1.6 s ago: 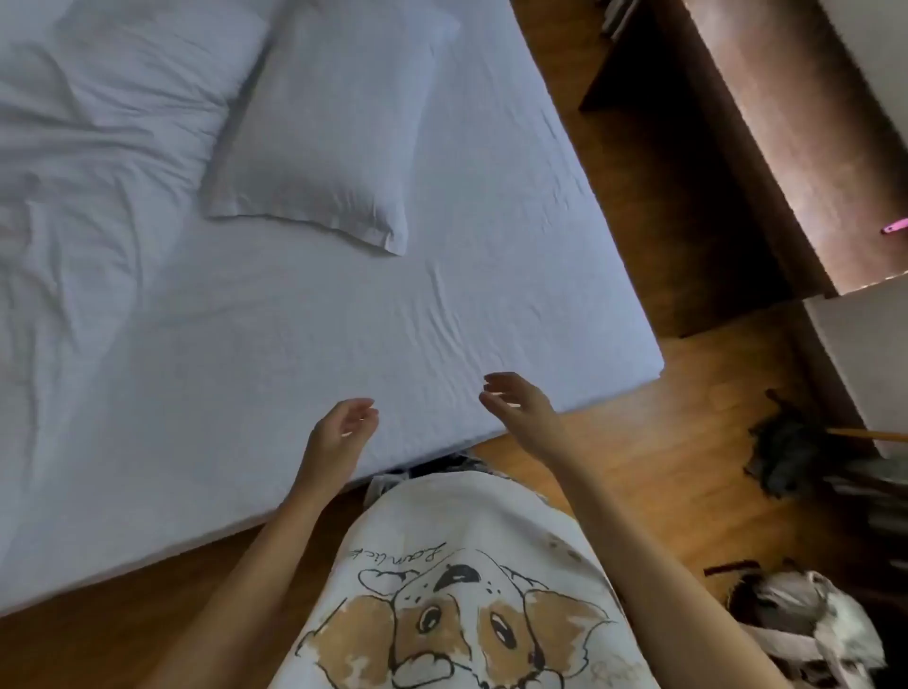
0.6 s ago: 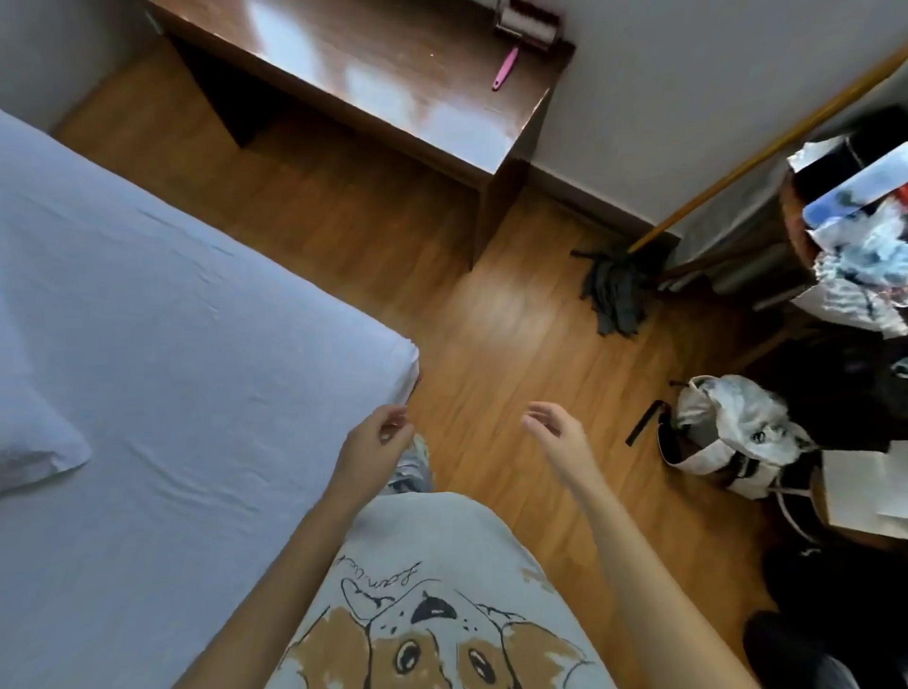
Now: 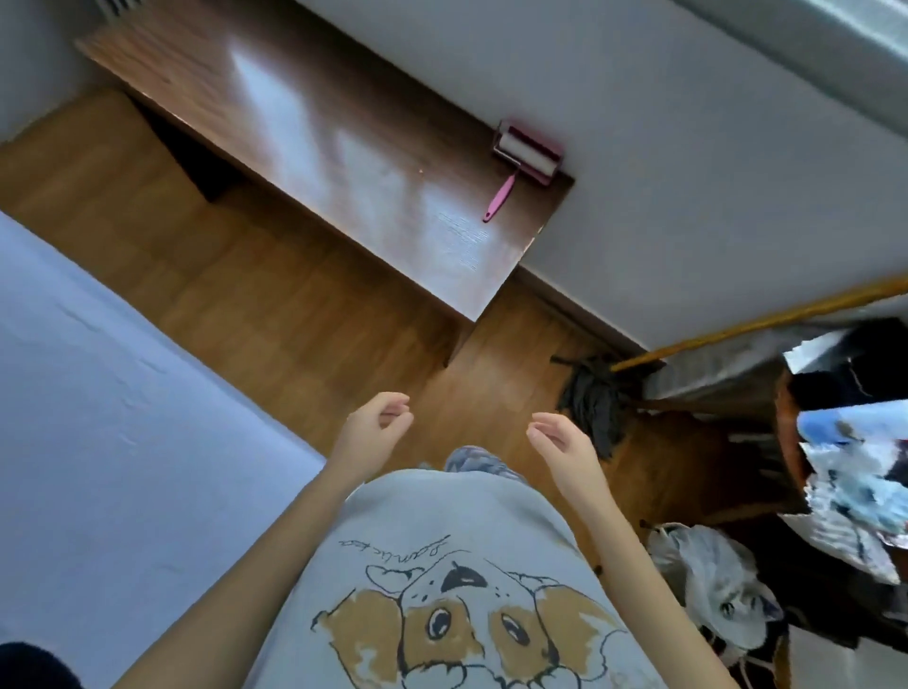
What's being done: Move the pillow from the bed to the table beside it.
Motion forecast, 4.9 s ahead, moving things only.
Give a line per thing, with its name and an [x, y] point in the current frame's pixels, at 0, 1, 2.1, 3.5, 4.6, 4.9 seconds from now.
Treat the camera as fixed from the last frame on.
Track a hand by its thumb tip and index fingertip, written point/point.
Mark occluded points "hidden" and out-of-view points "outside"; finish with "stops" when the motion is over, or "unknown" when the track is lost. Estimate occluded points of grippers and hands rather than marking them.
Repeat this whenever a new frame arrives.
left hand: [407, 414]/[410, 403] [96, 301]/[85, 297] outside outside outside outside
right hand: [527, 431]/[526, 419] [143, 170]/[141, 173] outside outside outside outside

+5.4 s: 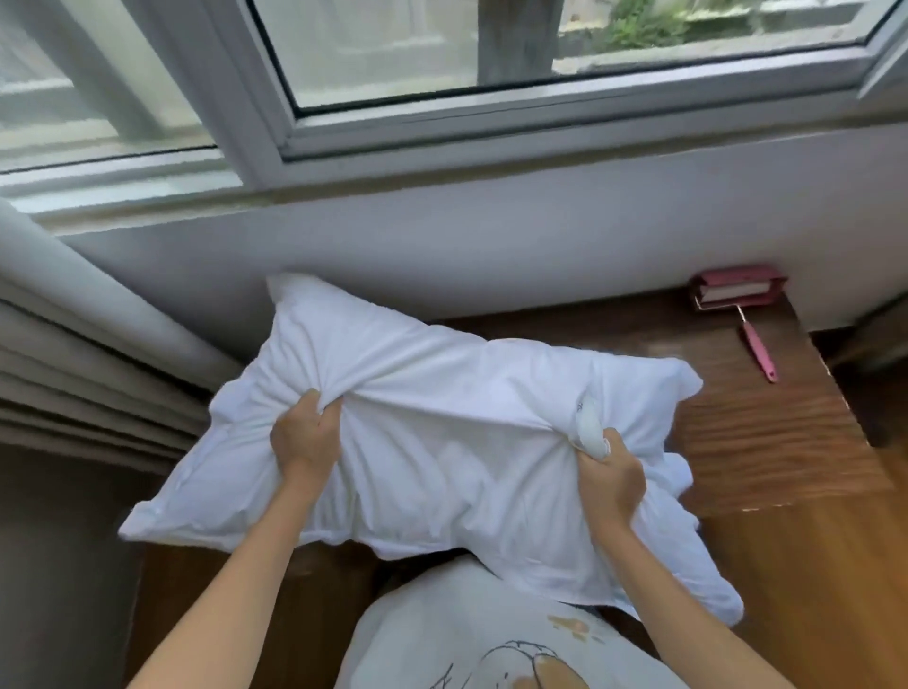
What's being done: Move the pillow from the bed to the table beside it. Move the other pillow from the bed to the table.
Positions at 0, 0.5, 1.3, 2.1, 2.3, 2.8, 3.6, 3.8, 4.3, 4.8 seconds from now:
white pillow with a label: [443, 448] [414, 456] outside outside outside hidden hidden hidden hidden hidden
left hand: [326, 397]/[320, 424] [328, 442]/[321, 415] outside outside outside outside unknown
right hand: [585, 450]/[595, 461] [482, 505]/[512, 499] outside outside outside outside unknown

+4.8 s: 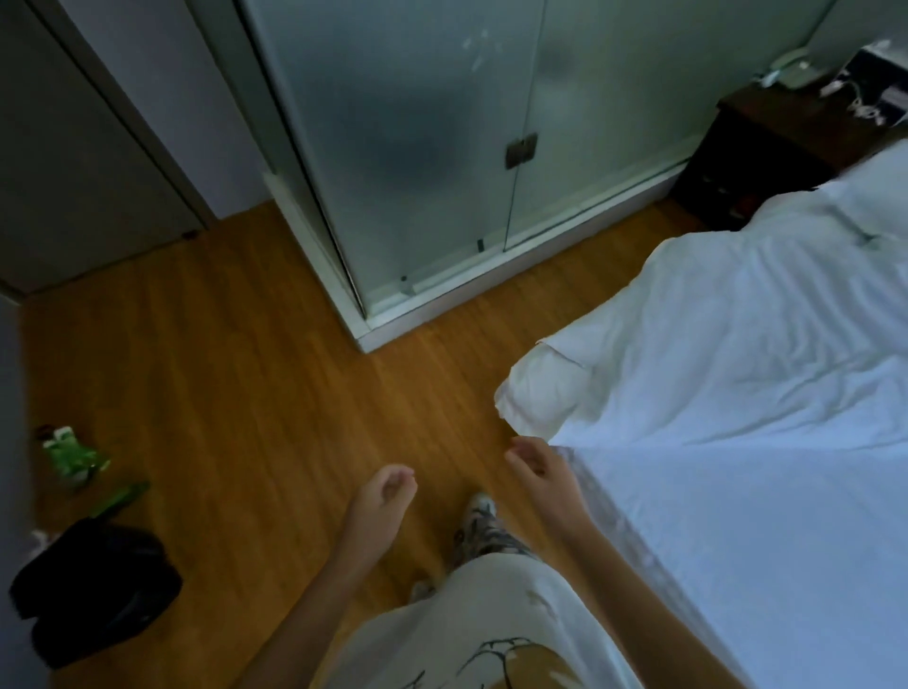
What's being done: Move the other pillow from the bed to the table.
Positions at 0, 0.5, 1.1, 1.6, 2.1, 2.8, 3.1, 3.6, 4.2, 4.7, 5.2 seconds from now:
plain white pillow: [877, 192] [877, 192] [877, 192] [877, 192] [877, 192] [877, 192] outside outside [877, 144] [657, 183] [513, 220]
left hand: [413, 479]/[418, 476] [473, 253]/[476, 254] [616, 148]/[619, 149] [729, 94]/[729, 99] [874, 74]/[874, 76] outside outside outside outside [757, 91]/[776, 120] [598, 124]/[588, 174]
right hand: [506, 451]/[506, 441] [546, 251]/[548, 252] [683, 171]/[684, 179] [764, 117]/[767, 124] [906, 105]/[904, 117] outside outside outside [903, 59]/[896, 62] [679, 72]/[656, 83] [527, 111]/[512, 116]

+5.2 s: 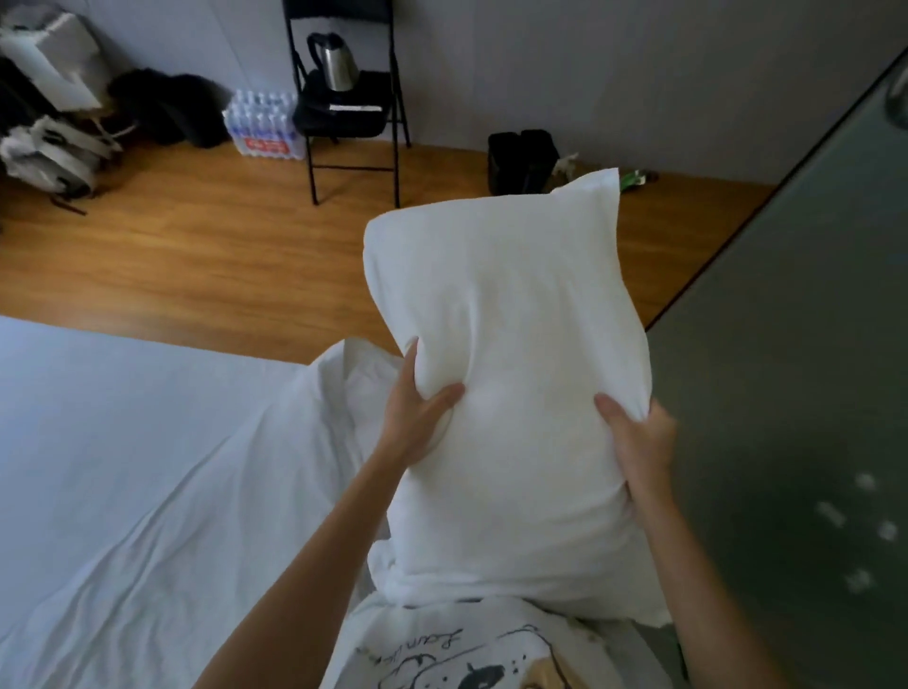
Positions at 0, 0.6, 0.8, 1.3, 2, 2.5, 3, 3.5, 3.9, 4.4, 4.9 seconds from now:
plain white pillow: [518, 398] [497, 216] [465, 192] [371, 92] [181, 47] [40, 29] outside outside outside outside outside
left hand: [466, 384]/[425, 336] [464, 190]/[414, 178] [430, 166]/[389, 157] [327, 56]/[290, 58] [137, 19]/[99, 24] outside outside outside outside outside outside
right hand: [598, 398]/[614, 395] [559, 172]/[572, 162] [516, 140]/[526, 131] [408, 39]/[418, 30] outside outside outside outside outside outside outside

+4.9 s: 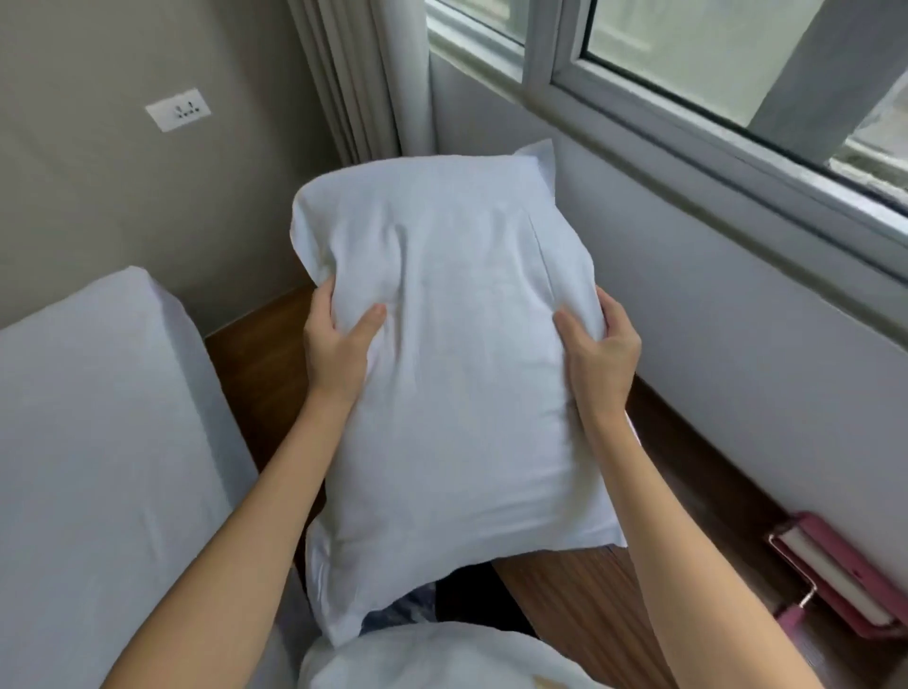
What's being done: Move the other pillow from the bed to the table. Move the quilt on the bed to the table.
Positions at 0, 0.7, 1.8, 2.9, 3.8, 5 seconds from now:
plain white pillow: [457, 369] [457, 288] hidden hidden hidden hidden
left hand: [382, 305]/[349, 271] [441, 350]/[422, 314] outside unknown
right hand: [563, 312]/[587, 288] [491, 354]/[526, 344] outside unknown

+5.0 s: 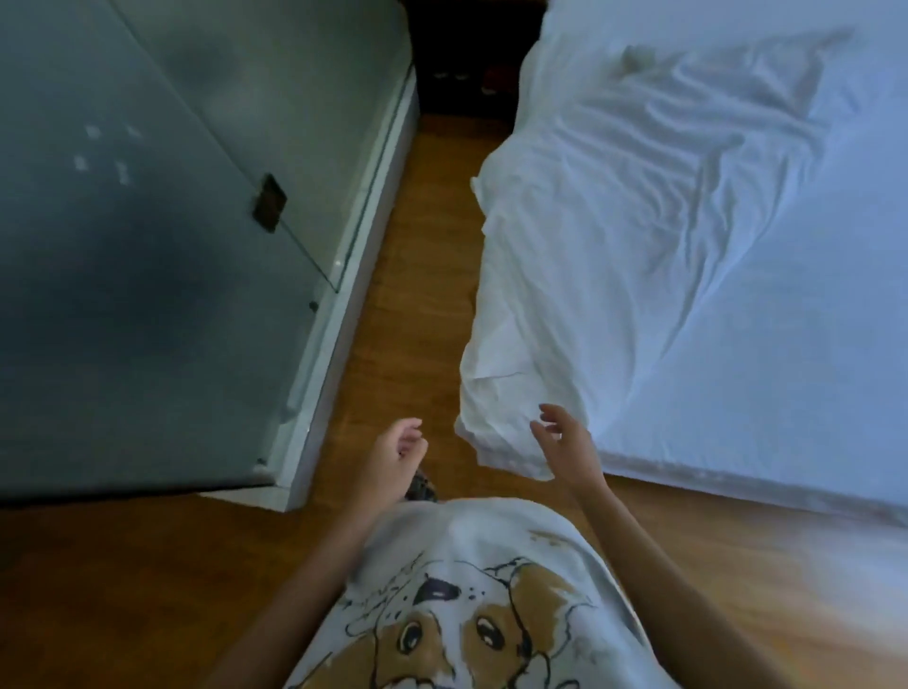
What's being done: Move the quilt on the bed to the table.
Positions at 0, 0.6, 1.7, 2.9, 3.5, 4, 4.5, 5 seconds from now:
white quilt: [624, 227] [624, 227] [601, 208] [678, 32] outside [685, 27] [704, 28] [753, 68]
left hand: [421, 435]/[420, 417] [481, 272]/[488, 269] [516, 223]/[523, 228] outside outside outside [677, 27]/[709, 21] [829, 37]/[857, 26]
right hand: [532, 422]/[539, 408] [555, 370]/[576, 376] [570, 361]/[567, 372] [640, 46]/[642, 43] outside [621, 25]/[636, 36] [689, 31]/[712, 41] [729, 88]/[753, 111]

